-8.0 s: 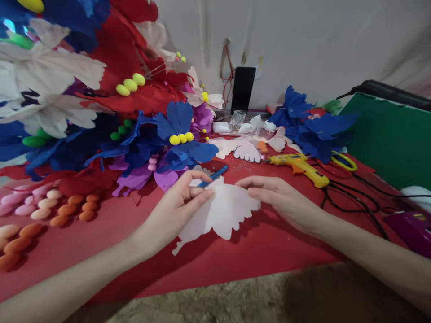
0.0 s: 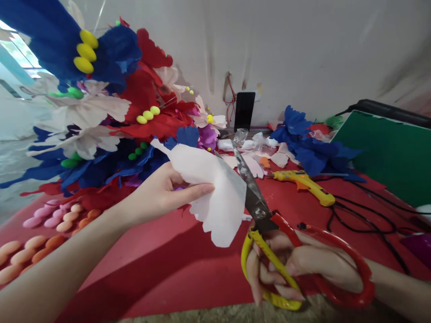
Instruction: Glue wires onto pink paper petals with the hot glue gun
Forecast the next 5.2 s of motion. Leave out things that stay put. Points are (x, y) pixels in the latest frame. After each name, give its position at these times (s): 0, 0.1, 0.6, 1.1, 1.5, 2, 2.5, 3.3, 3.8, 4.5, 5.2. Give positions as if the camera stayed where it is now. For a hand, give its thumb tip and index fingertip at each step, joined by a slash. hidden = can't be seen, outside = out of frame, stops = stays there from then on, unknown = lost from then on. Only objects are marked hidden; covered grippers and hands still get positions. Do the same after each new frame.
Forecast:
pink paper petal: (212, 188) (213, 188) (213, 194) (216, 187) (225, 217) (227, 223) (227, 227) (238, 241) (239, 245) (238, 202) (236, 218)
blue pen: hidden hidden hidden hidden (225, 188) (225, 188) (225, 188) (213, 188) (213, 192) stops
scissors with red and yellow handles: (264, 220) (263, 219) (276, 205) (301, 185) (264, 159) (240, 155) stops
left hand: (210, 190)/(204, 206) (212, 191)/(208, 205) (212, 195)/(214, 203) (214, 193)/(211, 200) (232, 221)/(233, 214) (232, 230)/(226, 221) (233, 225)/(222, 211) (231, 252)/(233, 230) (223, 229)/(235, 220) (219, 217)/(227, 222) unknown
right hand: (280, 267)/(259, 283) (278, 272)/(257, 287) (263, 233)/(296, 270) (288, 191)/(301, 191) (272, 162)/(276, 157) (241, 149)/(240, 145) (237, 213)/(238, 216) (228, 184)/(224, 183) (239, 208)/(241, 210) (259, 129)/(262, 126) (249, 130)/(250, 127)

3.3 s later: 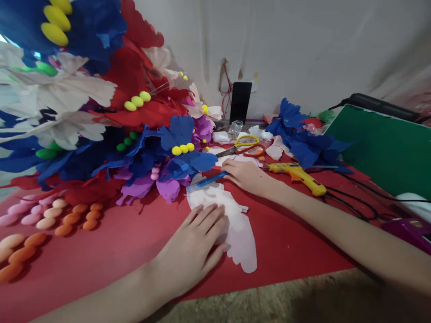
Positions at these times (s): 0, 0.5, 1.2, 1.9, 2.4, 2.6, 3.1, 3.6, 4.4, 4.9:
pink paper petal: (234, 231) (235, 235) (235, 193) (233, 210) (232, 219) (231, 222) (237, 240) (231, 252) (246, 264) (247, 244)
thin metal wire: hidden hidden hidden hidden (220, 89) (215, 118) (232, 212) (218, 201) (231, 209) (240, 205)
left hand: (228, 243)/(229, 221) (219, 220)/(231, 212) (216, 208)/(224, 213) unknown
right hand: (224, 176)/(219, 176) (235, 200)/(237, 201) (255, 121)/(258, 119) (244, 123)/(246, 119) (223, 89)/(218, 92) (217, 116)/(214, 121) (255, 213)/(247, 217) (232, 208)/(224, 208) (250, 210)/(244, 212) (249, 237)/(250, 246)

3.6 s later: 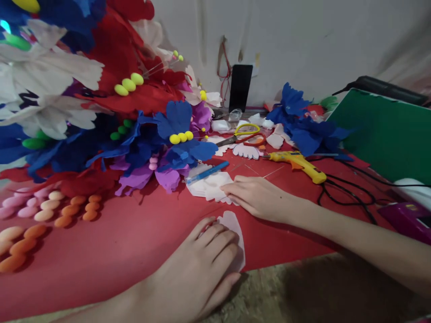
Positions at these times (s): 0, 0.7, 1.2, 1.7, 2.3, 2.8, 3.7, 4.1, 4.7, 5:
pink paper petal: (233, 238) (248, 249) (248, 230) (253, 218) (242, 238) (240, 244) (244, 242) (244, 242) (225, 208) (223, 205)
thin metal wire: (219, 190) (232, 197) (242, 194) (251, 190) (232, 219) (227, 219) (231, 222) (232, 221) (231, 214) (230, 218)
left hand: (241, 273)/(241, 253) (232, 249)/(229, 240) (221, 226)/(230, 203) (220, 226)/(232, 236) (219, 251)/(226, 254) (212, 242)/(227, 222) (215, 241)/(225, 239) (215, 242)/(226, 242) (208, 224)/(215, 210) (202, 212)/(209, 202)
right hand: (233, 196)/(225, 197) (251, 198)/(245, 200) (250, 224)/(251, 232) (262, 192)/(255, 197) (250, 210)/(246, 218) (241, 214)/(236, 223) (249, 211)/(247, 219) (249, 210)/(247, 218) (252, 204)/(248, 211) (249, 207)/(245, 213)

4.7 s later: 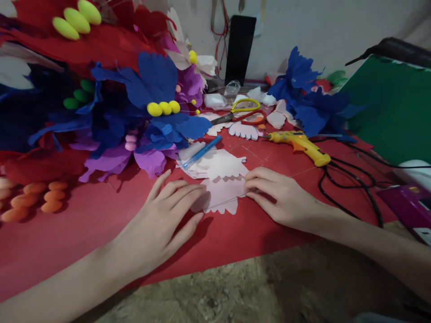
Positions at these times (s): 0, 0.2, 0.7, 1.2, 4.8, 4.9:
thin metal wire: (226, 201) (224, 205) (241, 204) (234, 169) (248, 135) (247, 141)
left hand: (198, 213)/(207, 197) (192, 201)/(200, 188) (234, 207)/(239, 214) (233, 168)/(230, 180) (246, 136)/(238, 146) (245, 144)/(235, 156)
right hand: (249, 189)/(245, 197) (247, 193)/(241, 199) (255, 201)/(245, 208) (286, 153)/(283, 162) unknown

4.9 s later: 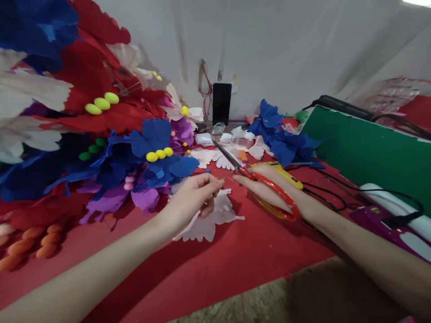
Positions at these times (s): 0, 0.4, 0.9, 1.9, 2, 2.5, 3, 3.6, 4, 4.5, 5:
pink paper petal: (205, 223) (205, 223) (205, 223) (222, 253) (222, 254) (225, 251) stops
scissors with red and yellow handles: hidden (252, 145) (235, 149) stops
thin metal wire: (224, 181) hidden hidden (208, 254) (208, 257) (211, 260) (210, 259) (209, 258) (211, 256) stops
left hand: (224, 183)/(216, 194) (189, 241)/(199, 245) (190, 245)/(200, 249) (210, 232)/(211, 225) (206, 229)/(208, 216) (212, 303)/(213, 227) (213, 301)/(214, 226) (212, 301)/(214, 224) (212, 297)/(214, 223) (221, 297)/(218, 225) (222, 292)/(219, 232)

